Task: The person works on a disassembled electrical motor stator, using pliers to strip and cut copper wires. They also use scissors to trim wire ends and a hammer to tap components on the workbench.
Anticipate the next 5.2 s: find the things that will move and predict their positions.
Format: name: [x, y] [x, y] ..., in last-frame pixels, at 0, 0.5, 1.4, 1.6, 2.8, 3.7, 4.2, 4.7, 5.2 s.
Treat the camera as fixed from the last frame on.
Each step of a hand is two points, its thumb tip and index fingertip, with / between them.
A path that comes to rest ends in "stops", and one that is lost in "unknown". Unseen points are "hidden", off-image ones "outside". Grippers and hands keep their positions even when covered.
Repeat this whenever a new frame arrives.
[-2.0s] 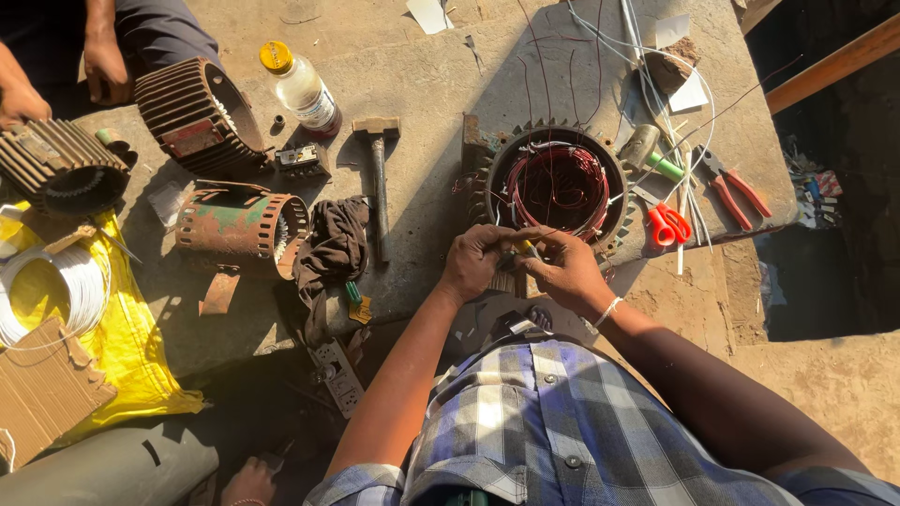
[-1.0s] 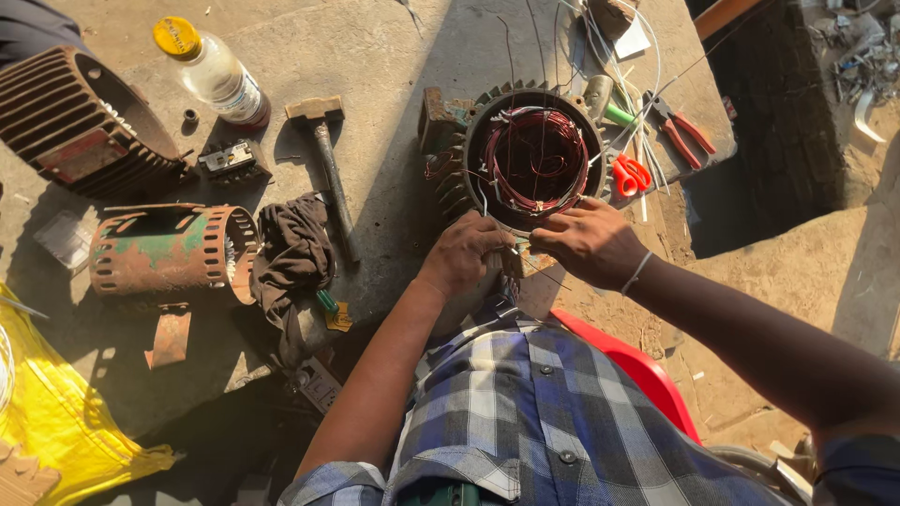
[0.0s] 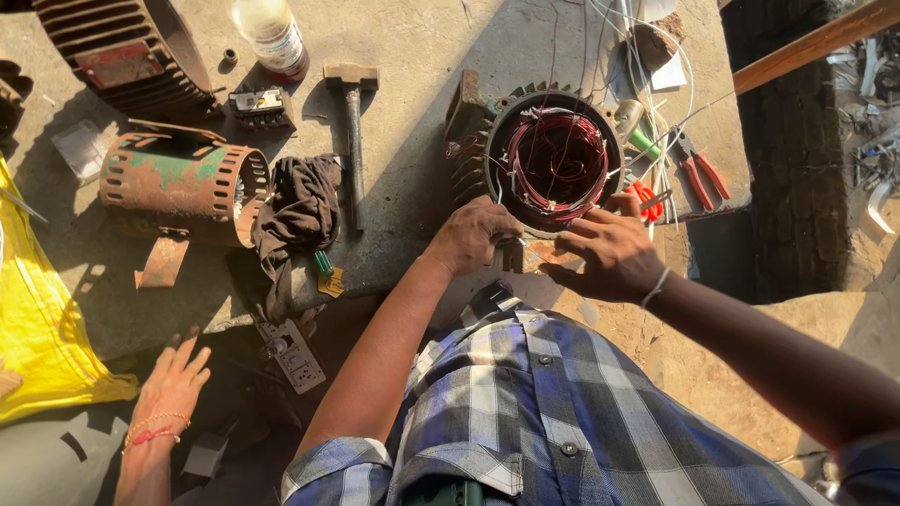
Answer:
yellow utility knife: [562, 236] [548, 302] [504, 303] [506, 278] [519, 260] [683, 150] [672, 163] stops
red-handled scissors: [644, 198] [644, 198] [644, 198] [644, 198] [644, 198] [644, 198] [629, 196] [735, 261] [688, 238]
long white insulation sleeve: [648, 105] [648, 105] [648, 105] [648, 105] [648, 105] [648, 105] [648, 105] [668, 156] [660, 154]
white-sleeved copper lead wire: [499, 193] [494, 181] [492, 184] [495, 187] [492, 187] [528, 217] stops
left hand: [502, 233]/[518, 233] [491, 239]/[510, 230] [485, 244]/[502, 233] [486, 246]/[502, 234] [469, 232]/[482, 233] [483, 304]/[463, 301] [657, 255]/[630, 245] [652, 221]/[655, 222] [639, 226]/[638, 229]
right hand: [544, 269]/[562, 253] [551, 297]/[545, 284] [512, 258]/[504, 241] [524, 268]/[518, 251] [536, 288]/[534, 249] [716, 152]/[724, 151] [644, 207]/[643, 194] [762, 264]/[735, 272] [706, 244]/[688, 253]

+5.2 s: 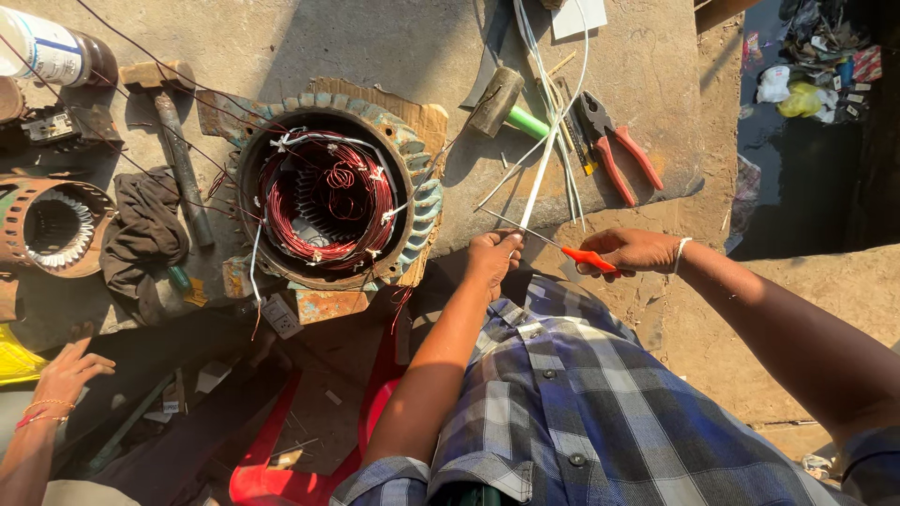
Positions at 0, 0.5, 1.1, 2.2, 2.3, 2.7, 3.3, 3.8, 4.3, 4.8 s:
red-handled scissors: [570, 253] [570, 244] [538, 186] [550, 187] stops
long white insulation sleeve: [553, 129] [556, 118] [517, 24] stops
short white insulation sleeve: hidden hidden hidden [375, 305] [360, 319] [325, 305] [260, 280] [190, 253] [292, 239] [323, 218]
left hand: [523, 227]/[525, 229] [521, 225]/[523, 232] [455, 290]/[466, 278] [373, 321]/[357, 269] [367, 330]/[350, 291] [355, 334]/[352, 317] [349, 323]/[345, 309] [241, 264]/[236, 239] [320, 243]/[313, 223] [345, 221]/[340, 208]
right hand: [576, 270]/[568, 272] [578, 270]/[571, 267] [543, 207]/[543, 199] [389, 320]/[375, 294] [389, 337]/[372, 307] [370, 328]/[357, 321] [490, 143]/[517, 86] [330, 265]/[315, 250] [348, 247]/[327, 214] [369, 221]/[352, 206]

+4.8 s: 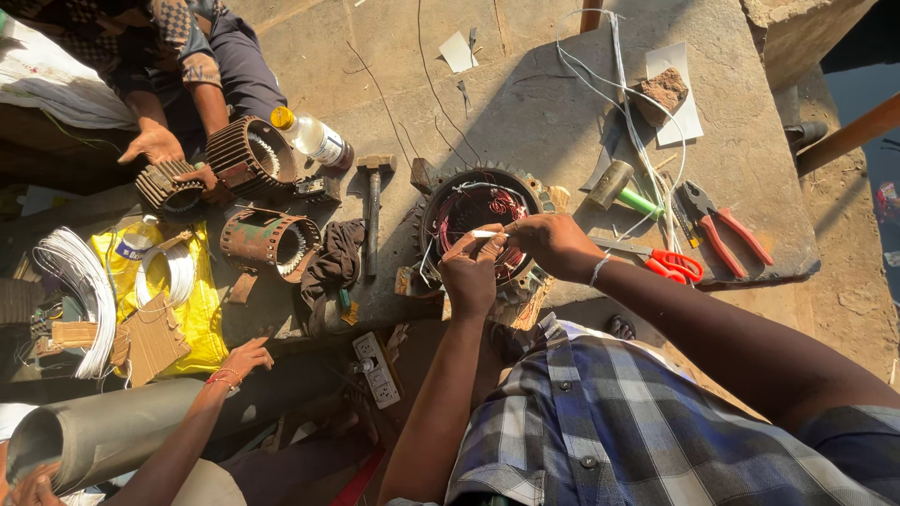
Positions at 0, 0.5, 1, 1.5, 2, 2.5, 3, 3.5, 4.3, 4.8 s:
short white insulation sleeve: [487, 233] [528, 236] [540, 230] [556, 238] [564, 243] [556, 257] [525, 305] [455, 289] [438, 284] [441, 293]
left hand: [501, 237]/[499, 228] [528, 239]/[534, 232] [530, 252]/[540, 240] [535, 253]/[540, 238] [537, 253]/[546, 228] [455, 316]/[454, 304] [406, 302]/[427, 292] [414, 295]/[426, 292] [415, 302]/[426, 297] [423, 310]/[431, 306]
right hand: [515, 245]/[504, 234] [557, 230]/[544, 219] [552, 234]/[543, 226] [567, 245]/[557, 233] [593, 244]/[581, 234] [619, 271]/[593, 266] [533, 367]/[534, 352] [447, 319]/[452, 307] [420, 306]/[419, 306] [423, 316]/[426, 319]

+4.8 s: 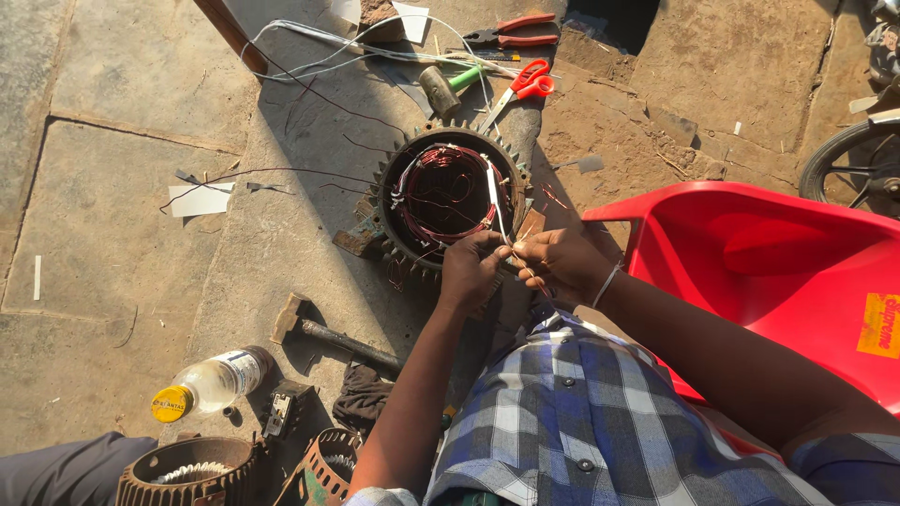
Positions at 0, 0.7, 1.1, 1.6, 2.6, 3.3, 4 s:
right hand: [521, 242]/[521, 245] [520, 249]/[525, 246] [521, 263]/[515, 250] [517, 263]/[518, 247] [523, 264]/[524, 248] [528, 246]/[518, 267] [559, 45]/[552, 13]

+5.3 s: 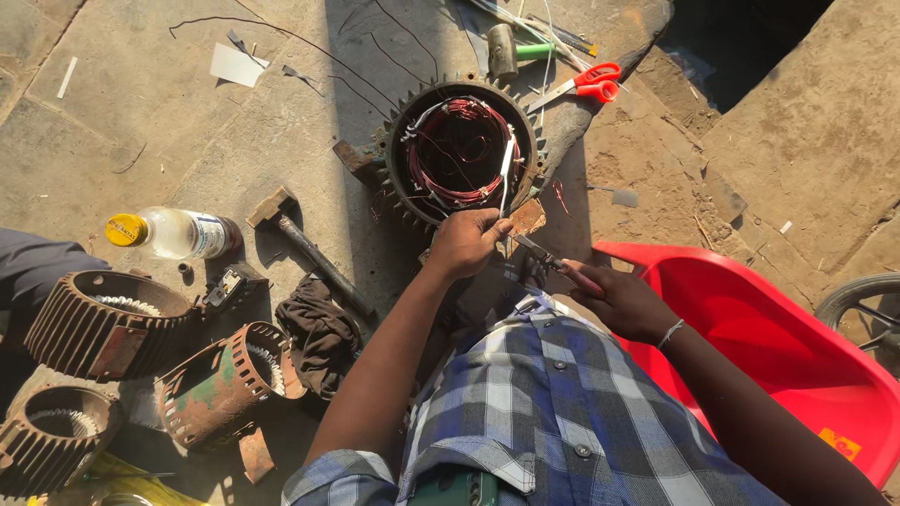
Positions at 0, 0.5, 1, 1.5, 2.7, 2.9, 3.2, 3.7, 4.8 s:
red-handled pliers: [562, 267] [561, 258] [577, 261] [556, 272] [567, 281] [568, 276] [567, 266] [553, 284] [547, 274]
right hand: [574, 297]/[572, 282] [573, 293]/[574, 260] [597, 298]/[602, 247] [567, 305]/[558, 286] [579, 331]/[579, 282] [581, 309]/[590, 264] [580, 298]/[588, 256] [567, 315]/[560, 313] [557, 311]/[571, 306]

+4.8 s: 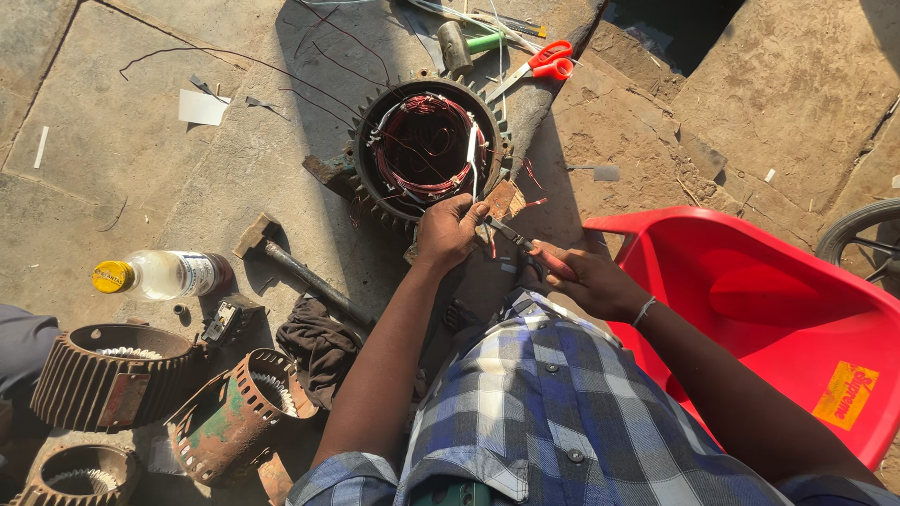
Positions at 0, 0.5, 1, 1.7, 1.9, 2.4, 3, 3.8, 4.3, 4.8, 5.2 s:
red-handled pliers: [536, 250] [564, 264] [546, 236] [576, 241] [592, 204] [538, 178] [510, 193] [525, 201] [624, 139] [653, 156] [678, 170]
short white insulation sleeve: [474, 181] [472, 181] [470, 181] [472, 179] [477, 181] [477, 176] [477, 176] [472, 176] [471, 150] [469, 178] [469, 178]
white-sleeved copper lead wire: hidden hidden hidden hidden [453, 213] [448, 209] [445, 206] [442, 209] [438, 194] [437, 209] [437, 209]
left hand: [485, 205]/[477, 222] [483, 203]/[476, 220] [483, 201]/[477, 219] [481, 202]/[463, 193] [469, 223]/[473, 227] [500, 211]/[500, 213] [494, 220]/[486, 223] [490, 246]/[485, 247] [532, 123]/[521, 118] [343, 247]/[332, 239] [291, 287]/[291, 283]
right hand: [550, 282]/[563, 276] [576, 295]/[570, 270] [572, 273]/[570, 220] [598, 271]/[589, 266] [622, 228]/[604, 208] [578, 172]/[554, 172] [544, 189]/[524, 184] [562, 197]/[535, 198] [641, 148]/[641, 154] [671, 171]/[678, 189] [642, 180]/[644, 192]

